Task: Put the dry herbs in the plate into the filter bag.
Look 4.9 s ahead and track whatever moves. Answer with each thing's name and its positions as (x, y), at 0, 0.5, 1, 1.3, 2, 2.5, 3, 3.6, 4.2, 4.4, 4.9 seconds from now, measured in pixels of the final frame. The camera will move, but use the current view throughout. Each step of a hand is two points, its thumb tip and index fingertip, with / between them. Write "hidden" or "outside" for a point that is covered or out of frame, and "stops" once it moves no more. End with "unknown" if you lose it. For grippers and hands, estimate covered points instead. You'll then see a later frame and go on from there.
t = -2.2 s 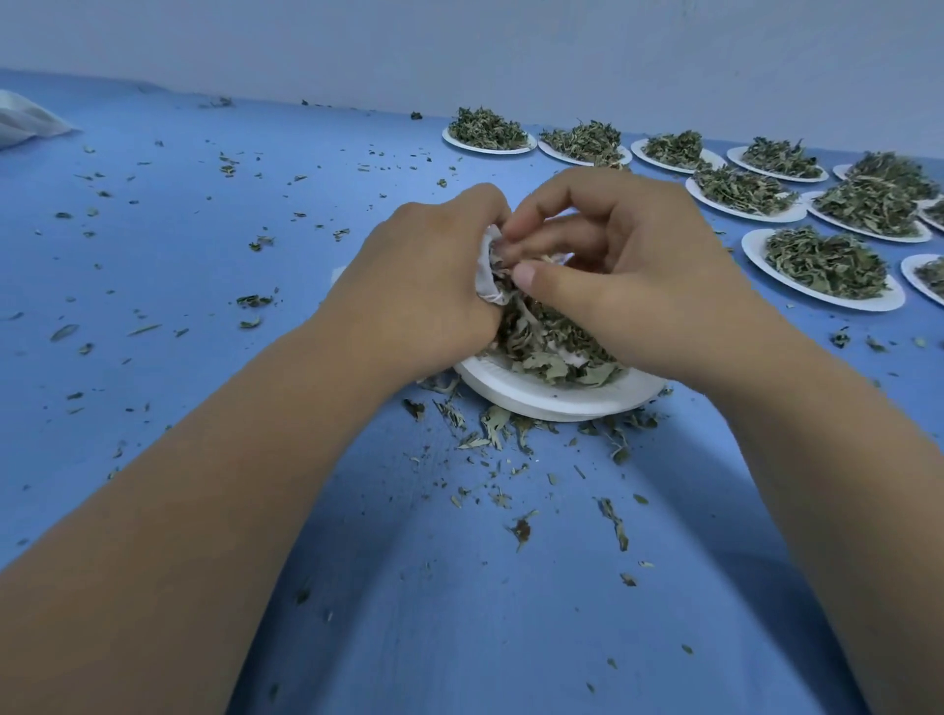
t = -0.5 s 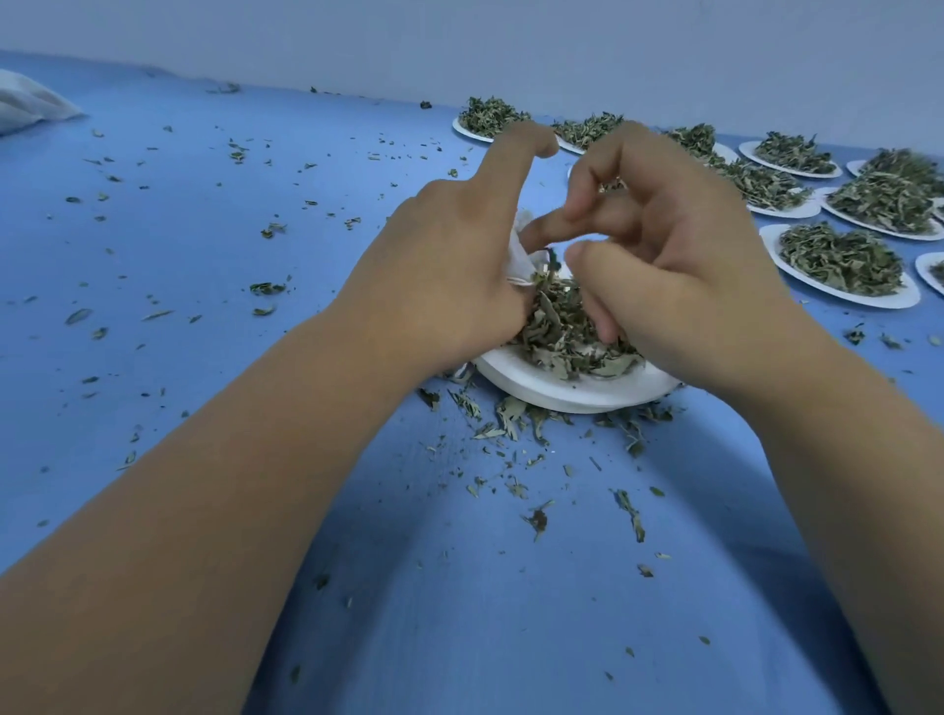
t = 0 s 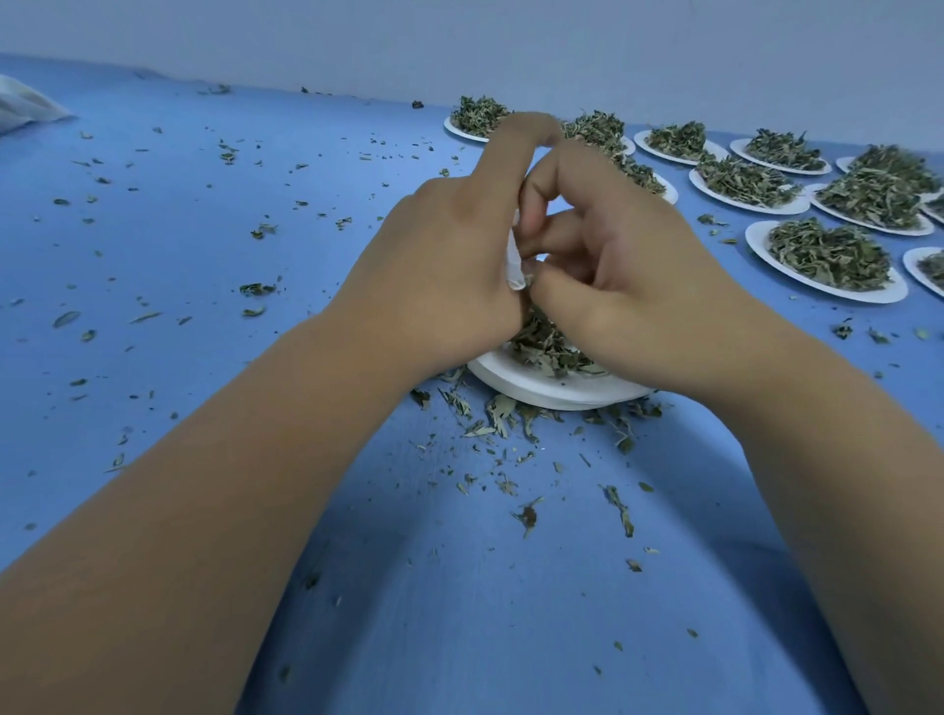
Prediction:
white filter bag: (513, 261) (482, 206) (456, 197) (480, 227) (476, 234) (506, 252) (509, 254) (501, 266) (499, 260) (485, 253) (493, 245)
dry green herbs: (553, 339) (553, 339) (553, 339) (538, 306) (585, 219) (583, 214) (578, 257) (559, 306) (557, 328) stops
left hand: (512, 265)/(553, 139) (483, 244)/(472, 197) (441, 238)/(428, 220) (464, 268)/(457, 254) (443, 268)/(437, 245) (455, 283)/(472, 241) (483, 278)/(472, 264) (480, 273)/(469, 262) (493, 259)/(482, 252) (483, 256)/(484, 227) (515, 263)/(517, 185)
right hand: (547, 285)/(534, 241) (539, 222)/(578, 184) (524, 310)/(512, 240) (513, 324)/(495, 294) (571, 232)/(560, 217) (548, 237)/(557, 208) (545, 253)/(552, 226) (548, 260)/(516, 245) (546, 282)/(498, 166) (540, 277)/(497, 171) (540, 241)/(523, 157)

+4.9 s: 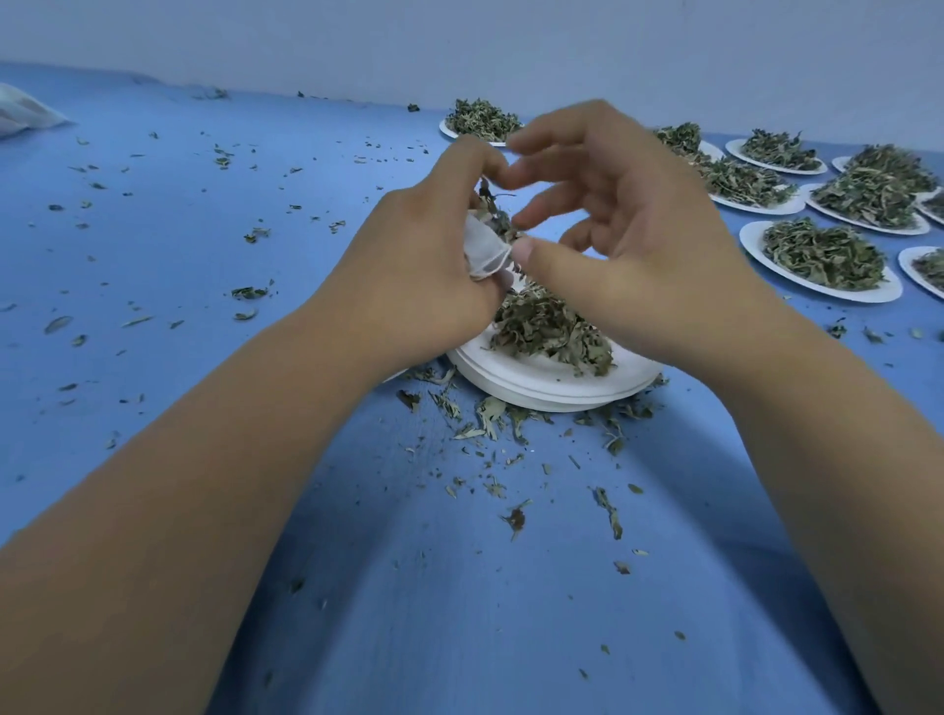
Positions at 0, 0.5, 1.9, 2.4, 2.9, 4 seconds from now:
white filter bag: (482, 248) (446, 271) (456, 253) (449, 232) (444, 253) (465, 246)
dry green herbs: (549, 329) (549, 329) (549, 329) (549, 329) (549, 329) (566, 214)
left hand: (504, 265)/(505, 188) (485, 317)/(477, 223) (489, 303)/(496, 194) (477, 260)/(482, 185) (480, 288)/(469, 216) (430, 282)/(450, 234)
right hand: (526, 244)/(508, 160) (500, 274)/(497, 255) (490, 251)/(482, 239) (468, 259)/(450, 198) (515, 327)/(498, 267) (529, 224)/(528, 201)

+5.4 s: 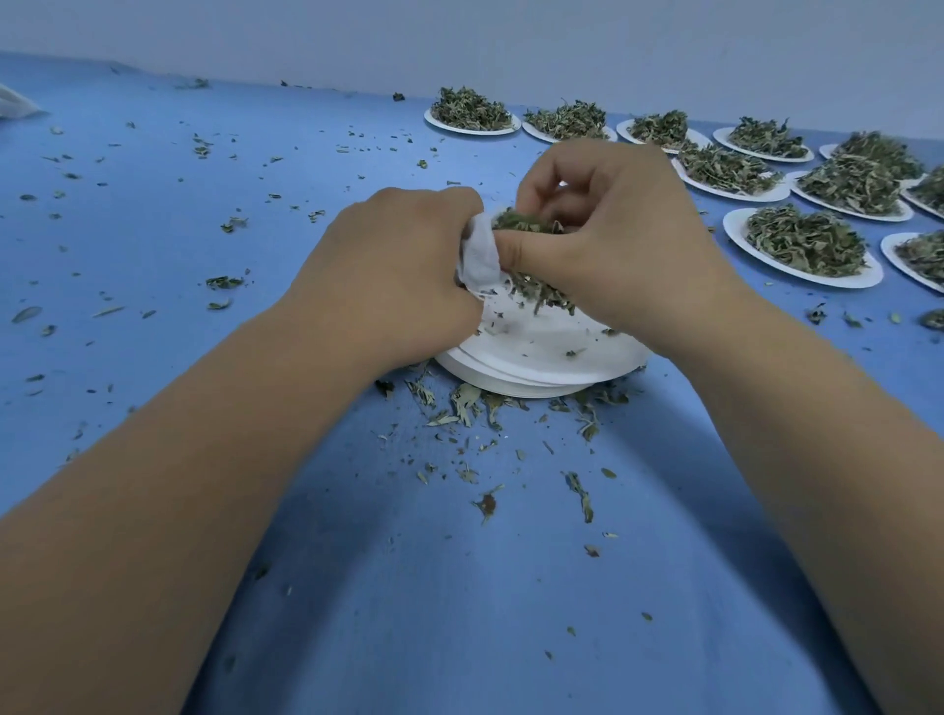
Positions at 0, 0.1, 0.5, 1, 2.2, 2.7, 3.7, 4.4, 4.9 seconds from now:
white filter bag: (476, 257) (478, 256) (485, 259) (483, 252) (435, 228) (464, 249) (465, 248) (474, 228) (480, 224)
dry green herbs: (531, 251) (532, 259) (570, 312) (570, 312) (570, 312) (537, 312) (563, 373) (539, 171) (511, 195)
left hand: (450, 284)/(447, 262) (451, 283)/(451, 262) (470, 282)/(466, 263) (464, 273)/(459, 245) (403, 255)/(414, 232) (437, 276)/(434, 265) (442, 271)/(436, 266) (491, 252)/(443, 247) (484, 254)/(470, 234)
right hand: (489, 244)/(525, 234) (486, 243)/(507, 254) (508, 256)/(468, 251) (523, 266)/(497, 277) (516, 273)/(507, 251) (500, 331)/(500, 287) (509, 335)/(551, 368) (569, 101)/(541, 108) (497, 117)/(459, 120)

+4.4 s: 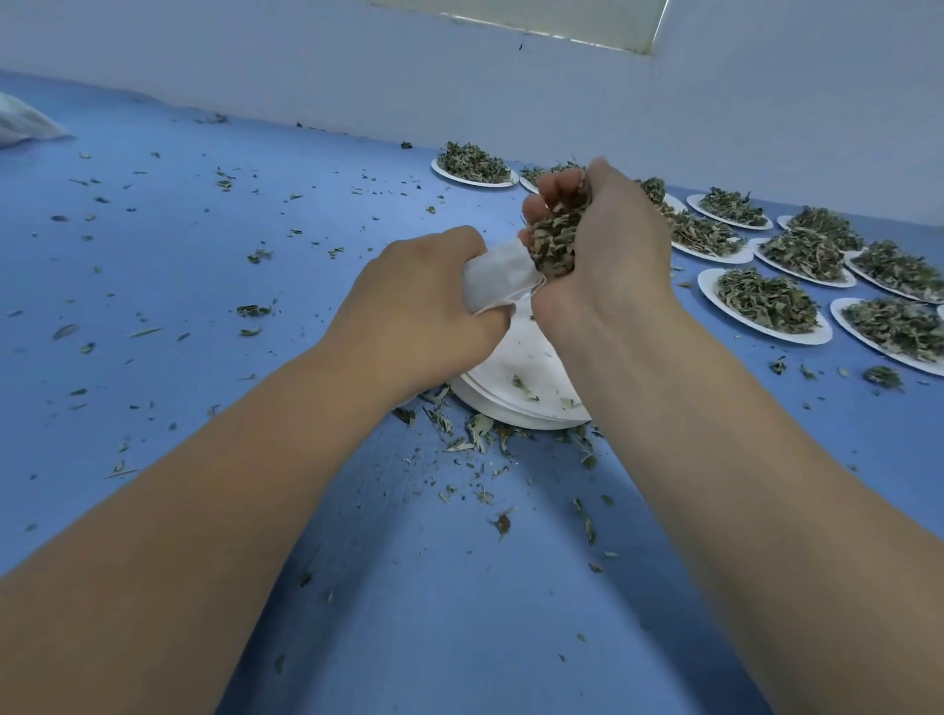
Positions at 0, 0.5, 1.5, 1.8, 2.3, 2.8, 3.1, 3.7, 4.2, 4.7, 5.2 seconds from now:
white filter bag: (494, 279) (500, 276) (470, 258) (482, 271) (491, 281) (481, 271) (482, 277) (472, 283) (462, 274) (457, 275) (432, 283)
dry green herbs: (558, 239) (535, 257) (499, 245) (510, 236) (509, 246) (495, 226) (500, 243) (487, 247) hidden hidden hidden
left hand: (507, 299)/(468, 294) (502, 301)/(490, 283) (500, 256)/(470, 261) (504, 287)/(488, 260) (513, 286)/(516, 248) (493, 293)/(509, 201) (469, 285)/(514, 193) (491, 286)/(507, 215) (480, 279)/(498, 190) (480, 278)/(504, 185) (472, 303)/(451, 185)
right hand: (578, 181)/(558, 187) (519, 189)/(488, 190) (519, 253)/(483, 221) (520, 250)/(513, 211) (518, 278)/(503, 274) (517, 281)/(519, 260) (499, 271)/(502, 236) (491, 293)/(478, 306) (558, 258)/(493, 234) (514, 300)/(458, 239) (497, 363)/(473, 311)

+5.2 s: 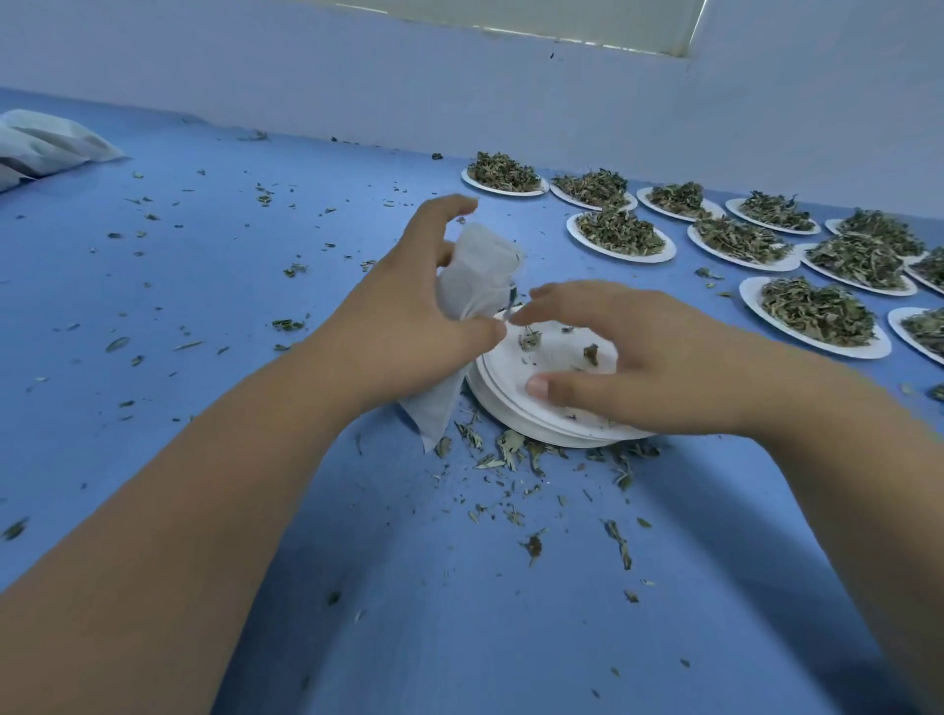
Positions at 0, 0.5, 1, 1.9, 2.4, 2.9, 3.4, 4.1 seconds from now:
white filter bag: (465, 298) (486, 304) (492, 303) (475, 289) (476, 291) (443, 281) (2, 161) outside
left hand: (504, 318)/(484, 200) (488, 336)/(484, 305) (487, 337)/(481, 308) (503, 311)/(466, 280) (501, 313)/(470, 277) (481, 263)/(452, 236) (13, 92)/(12, 92) outside
right hand: (530, 380)/(506, 326) (547, 385)/(523, 335) (559, 382)/(547, 387) (524, 244)/(488, 229) (544, 191)/(488, 188) (559, 170)/(542, 149) outside/(38, 148) outside

